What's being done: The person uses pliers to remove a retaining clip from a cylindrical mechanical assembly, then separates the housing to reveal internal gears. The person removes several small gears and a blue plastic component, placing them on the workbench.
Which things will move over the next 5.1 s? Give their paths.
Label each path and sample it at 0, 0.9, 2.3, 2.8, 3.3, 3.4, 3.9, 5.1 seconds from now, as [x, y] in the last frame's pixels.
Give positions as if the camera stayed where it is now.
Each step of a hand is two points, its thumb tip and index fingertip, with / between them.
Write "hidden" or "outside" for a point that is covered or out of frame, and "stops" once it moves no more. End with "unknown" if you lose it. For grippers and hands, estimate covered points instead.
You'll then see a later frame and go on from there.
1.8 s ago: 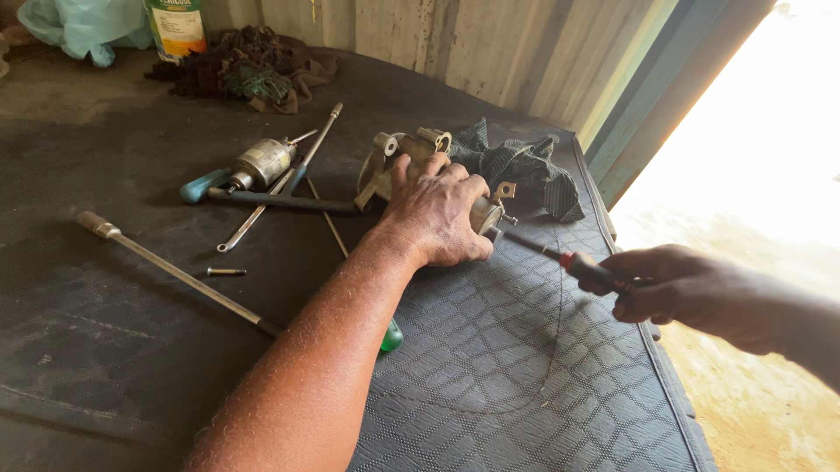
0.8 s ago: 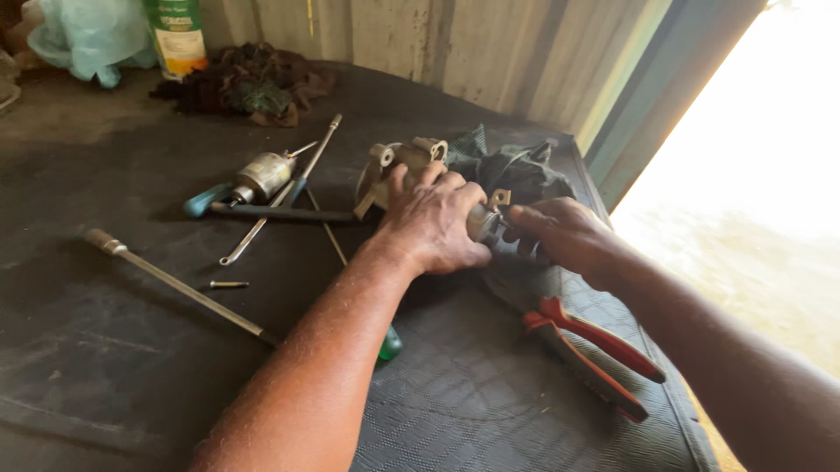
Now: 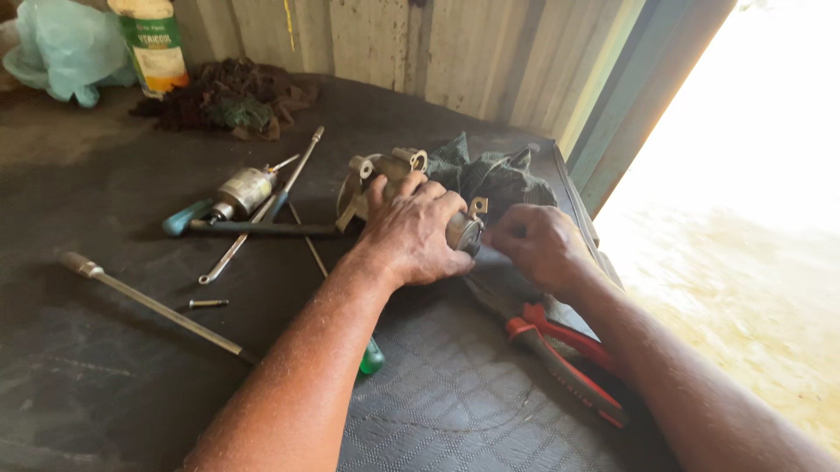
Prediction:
red-handled pliers: [551, 344] [551, 344] [507, 197] [534, 205] stops
long thin through bolt: [484, 232] [602, 261] [412, 329] stops
cylindrical metal motor body: [459, 229] [463, 229] [452, 233] [458, 233] [436, 224] [435, 223] [458, 231] [468, 224]
small planet gear: hidden hidden hidden hidden hidden hidden [390, 185] [370, 173]
small planet gear: hidden hidden hidden hidden hidden hidden [389, 205] [373, 195]
left hand: [464, 265]/[458, 213] [473, 271]/[464, 209] [449, 202]/[444, 196] [447, 198]/[444, 195] [390, 163]/[361, 146] [386, 165]/[364, 155] [349, 155]/[335, 156] [349, 161]/[358, 165]
right hand: [494, 236]/[501, 238] [641, 284]/[653, 315] [510, 210]/[523, 181] [433, 271]/[483, 203] [424, 270]/[476, 202] [419, 266]/[472, 200] [451, 262]/[478, 229] [463, 257]/[490, 201]

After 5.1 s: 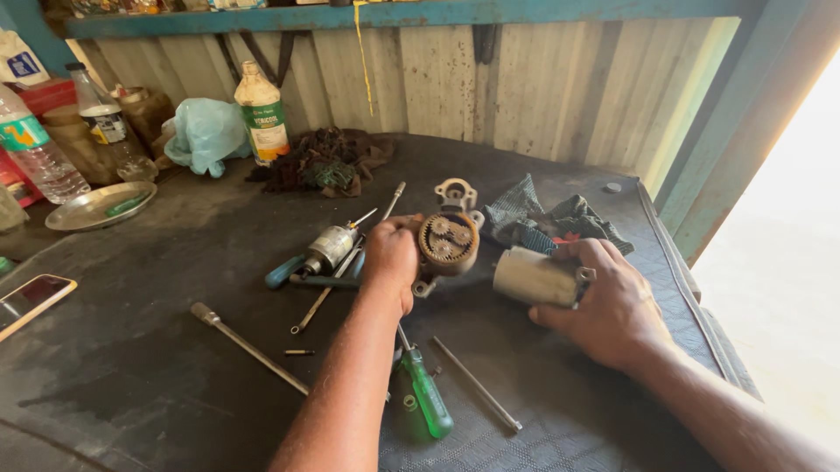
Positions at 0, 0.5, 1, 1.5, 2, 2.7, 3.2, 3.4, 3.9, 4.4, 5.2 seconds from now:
cast metal gear housing: [446, 237] [534, 317] [567, 339] [551, 319] [534, 323] stops
cylindrical metal motor body: [538, 279] [538, 255] [547, 256] stops
small planet gear: [440, 227] [538, 306] [588, 342] [562, 318] [543, 333] [549, 316] [552, 313] [551, 311] [550, 315] stops
small planet gear: [442, 248] [524, 331] [573, 367] [547, 342] [525, 353] [531, 335] [534, 333] [533, 330] [531, 333] [532, 334] [535, 339]
small planet gear: [461, 236] [555, 335] [597, 371] [572, 343] [548, 359] [554, 343] [555, 340] [556, 339] [553, 342] [554, 342] hidden
left hand: [420, 217]/[428, 219] [516, 273]/[512, 282] [551, 288]/[534, 281] [534, 271]/[520, 266] stops
right hand: [533, 312]/[562, 253] [564, 310]/[571, 233] [599, 281]/[579, 244] [624, 256]/[612, 240] [642, 253]/[654, 223] [578, 349]/[609, 274] [536, 385]/[562, 294] [536, 380]/[554, 295] [546, 375]/[573, 306] [556, 361]/[568, 335] [555, 360]/[565, 345]

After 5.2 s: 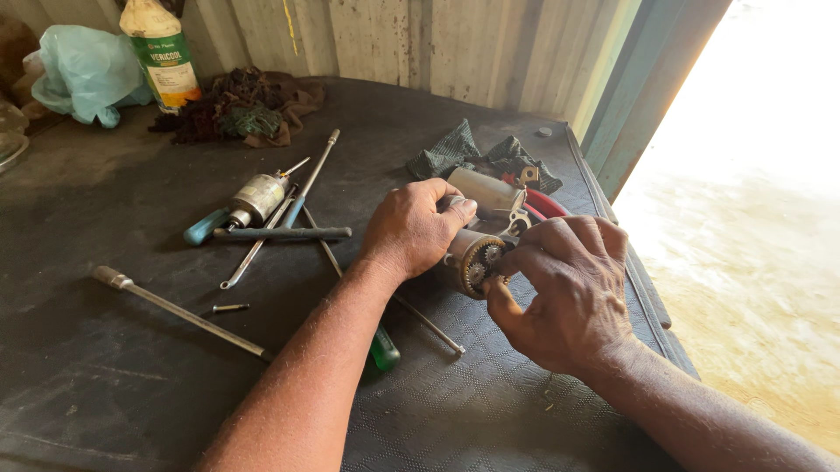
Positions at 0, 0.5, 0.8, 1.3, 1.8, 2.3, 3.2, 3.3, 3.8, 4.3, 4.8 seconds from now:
cast metal gear housing: [475, 253] [474, 254] [472, 247] [476, 223] [484, 241] [488, 244] [486, 248] [485, 248] [483, 244] stops
left hand: [471, 205]/[458, 204] [471, 205]/[457, 204] [459, 194]/[455, 195] [460, 182]/[448, 174] [481, 204]/[470, 186] [487, 211]/[470, 191] [488, 208]/[461, 201] [486, 207]/[459, 200] [483, 202]/[458, 202] [473, 199]/[449, 198] [473, 199]/[448, 198]
right hand: [495, 288]/[505, 271] [495, 292]/[485, 270] [541, 244]/[542, 212] [531, 233]/[528, 239] [513, 241]/[522, 261] [516, 247]/[520, 267] [505, 254]/[519, 274] [506, 256]/[524, 282] [509, 257]/[520, 274] [518, 265]/[520, 247] [510, 256]/[508, 239]

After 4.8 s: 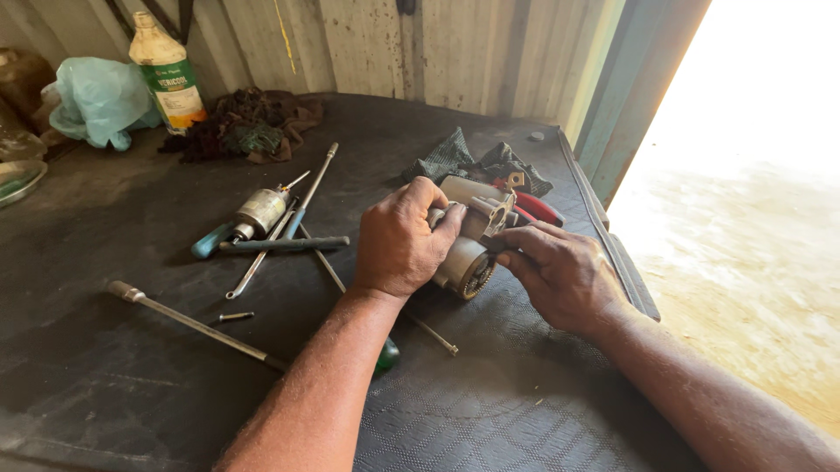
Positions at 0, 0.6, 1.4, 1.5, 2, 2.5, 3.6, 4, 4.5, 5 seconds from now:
cast metal gear housing: [467, 246] [450, 241] [457, 231] [461, 225] [470, 231] [466, 235] [465, 230] [481, 253] [432, 232] [437, 220]
small planet gear: hidden [465, 247] [477, 240] [485, 233] hidden hidden hidden hidden [488, 303] [488, 303]
small planet gear: hidden [461, 269] [475, 262] [484, 254] hidden hidden hidden hidden [471, 316] [471, 316]
small planet gear: hidden [476, 260] [486, 252] [495, 244] hidden hidden hidden [490, 320] stops
left hand: [461, 205]/[438, 205] [440, 209]/[418, 216] [447, 197]/[433, 217] [452, 194]/[438, 214] [469, 201]/[455, 223] [468, 205]/[459, 222] [473, 227]/[461, 194] [485, 241]/[478, 206] [428, 204]/[417, 203] [424, 190]/[421, 206]
right hand: [499, 258]/[497, 242] [469, 289]/[495, 227] [463, 289]/[502, 236] [466, 286]/[504, 233] [482, 274]/[508, 240] [486, 272]/[504, 242] [545, 215]/[553, 200] [535, 229]/[541, 218] [531, 236]/[536, 228] [465, 283]/[499, 215]

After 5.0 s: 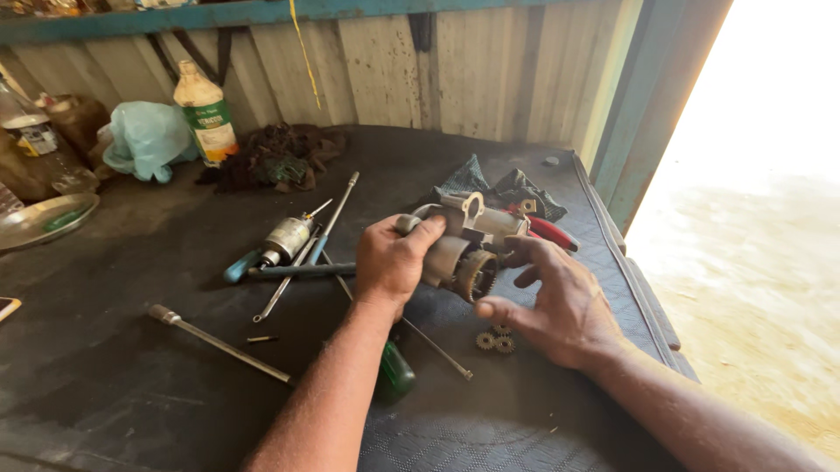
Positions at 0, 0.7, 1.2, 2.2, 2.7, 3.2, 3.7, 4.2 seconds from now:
cast metal gear housing: [451, 246] [477, 242] [481, 241] [457, 244] [467, 250] [470, 243] [464, 245] [468, 251]
left hand: [438, 218]/[437, 233] [463, 215]/[456, 236] [464, 214]/[455, 214] [427, 212]/[440, 219] [451, 218]/[441, 241] [463, 214]/[442, 218] [449, 212]/[440, 235] [448, 217]/[447, 230]
right hand: [479, 308]/[512, 241] [489, 296]/[519, 257] [481, 304]/[517, 251] [497, 295]/[544, 212] [481, 311]/[509, 255] [496, 286]/[518, 277] [487, 316]/[516, 260] [484, 316]/[513, 252]

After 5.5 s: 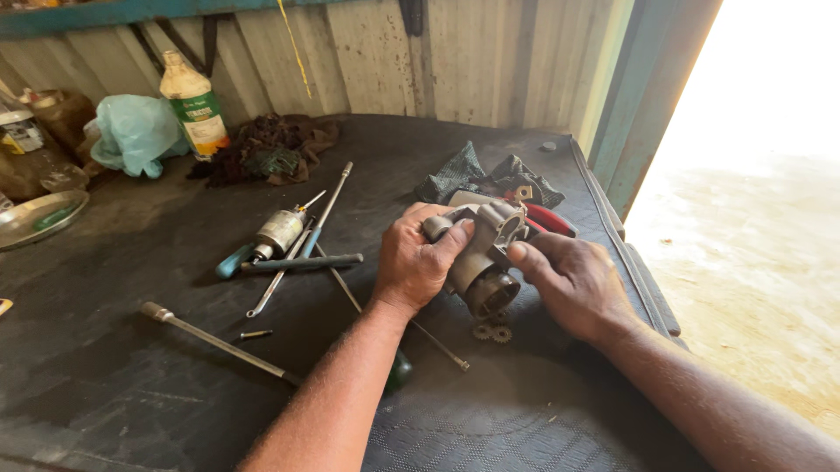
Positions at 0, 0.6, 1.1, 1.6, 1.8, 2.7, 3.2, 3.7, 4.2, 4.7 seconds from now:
cast metal gear housing: [478, 253] [491, 246] [488, 251] [443, 252] [441, 249] [437, 246] [437, 246] [436, 242] [440, 244] [441, 249]
left hand: [469, 226]/[461, 219] [501, 228]/[483, 208] [475, 219]/[466, 220] [423, 210]/[433, 213] [416, 206]/[427, 212] [430, 213]/[425, 226] [434, 224]/[422, 235] [434, 223]/[428, 235] [435, 223]/[430, 237] [434, 224]/[436, 236]
right hand: [515, 245]/[524, 258] [508, 250]/[514, 235] [532, 241]/[520, 231] [519, 258]/[536, 256] [518, 259]/[535, 258] [518, 260]/[533, 259] [520, 262]/[533, 259] [456, 235]/[472, 240] [465, 235]/[461, 241] [483, 233]/[472, 240]

